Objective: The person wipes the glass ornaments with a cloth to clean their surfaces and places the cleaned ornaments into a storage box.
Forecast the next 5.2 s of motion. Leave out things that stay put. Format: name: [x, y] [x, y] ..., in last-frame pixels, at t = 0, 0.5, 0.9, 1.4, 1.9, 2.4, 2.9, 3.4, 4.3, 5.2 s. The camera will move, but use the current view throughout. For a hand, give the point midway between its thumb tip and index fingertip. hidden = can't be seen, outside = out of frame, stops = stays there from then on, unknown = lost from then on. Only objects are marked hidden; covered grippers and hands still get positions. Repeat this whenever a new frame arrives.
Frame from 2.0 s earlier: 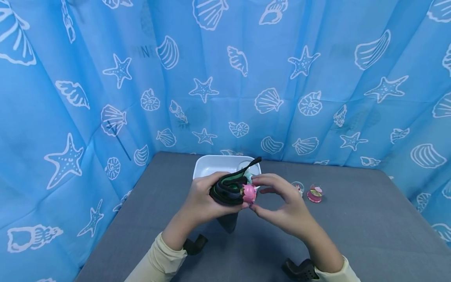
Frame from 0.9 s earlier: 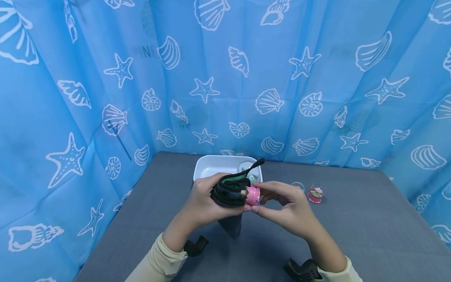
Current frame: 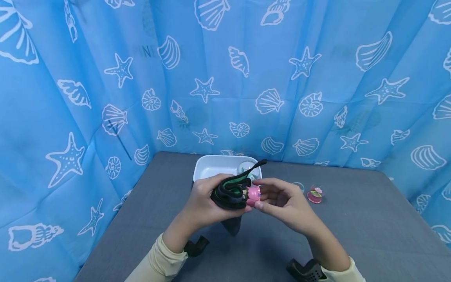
snow globe with tall pink base: [252, 195] [250, 194] [250, 195] [250, 194] [249, 194] [249, 191] [250, 192] [251, 194] [255, 196] [271, 193]
right hand: [260, 193] [259, 197] [259, 198] [259, 196] [261, 195] [261, 193] [259, 193] [257, 195] [261, 196] [272, 183]

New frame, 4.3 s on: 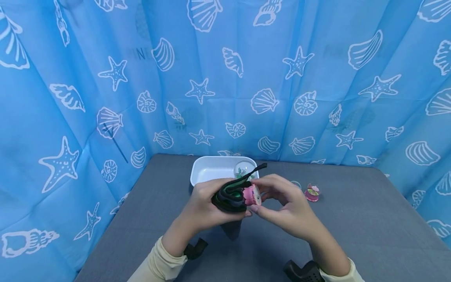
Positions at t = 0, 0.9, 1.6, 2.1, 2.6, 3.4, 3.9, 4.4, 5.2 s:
snow globe with tall pink base: [250, 195] [267, 193] [262, 194] [261, 193] [262, 196] [256, 194] [251, 196] stops
right hand: [256, 195] [267, 182] [266, 190] [262, 191] [262, 195] [263, 194] [259, 197] [259, 192] [259, 192]

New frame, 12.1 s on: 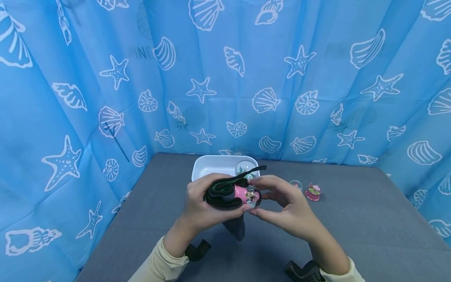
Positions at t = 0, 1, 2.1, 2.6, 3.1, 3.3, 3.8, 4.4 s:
dark grey and green cloth: [223, 197] [225, 200] [229, 193] [222, 188] [213, 182] [204, 177] [195, 173] [188, 172]
snow globe with tall pink base: [248, 196] [249, 196] [267, 182] [262, 181] [253, 179] [248, 180] [234, 177] [221, 176]
left hand: [246, 192] [248, 195] [246, 194] [238, 187] [228, 179] [217, 174] [208, 171] [199, 167]
right hand: [257, 197] [260, 194] [277, 177] [273, 177] [260, 178] [255, 179] [234, 176] [219, 178]

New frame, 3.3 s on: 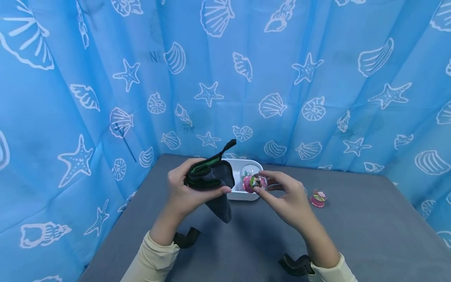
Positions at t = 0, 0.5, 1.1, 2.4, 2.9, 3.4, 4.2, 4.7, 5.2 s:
dark grey and green cloth: [212, 179] [203, 175] [196, 173] [193, 172] [194, 172] [195, 172] [207, 176] [214, 180] [221, 186]
snow globe with tall pink base: [254, 183] [240, 180] [226, 178] hidden hidden hidden hidden hidden hidden
left hand: [225, 176] [215, 173] [207, 169] [205, 168] [206, 168] [207, 168] [219, 173] [229, 178] [237, 183]
right hand: [261, 182] [240, 179] [224, 181] [213, 178] [213, 177] unknown

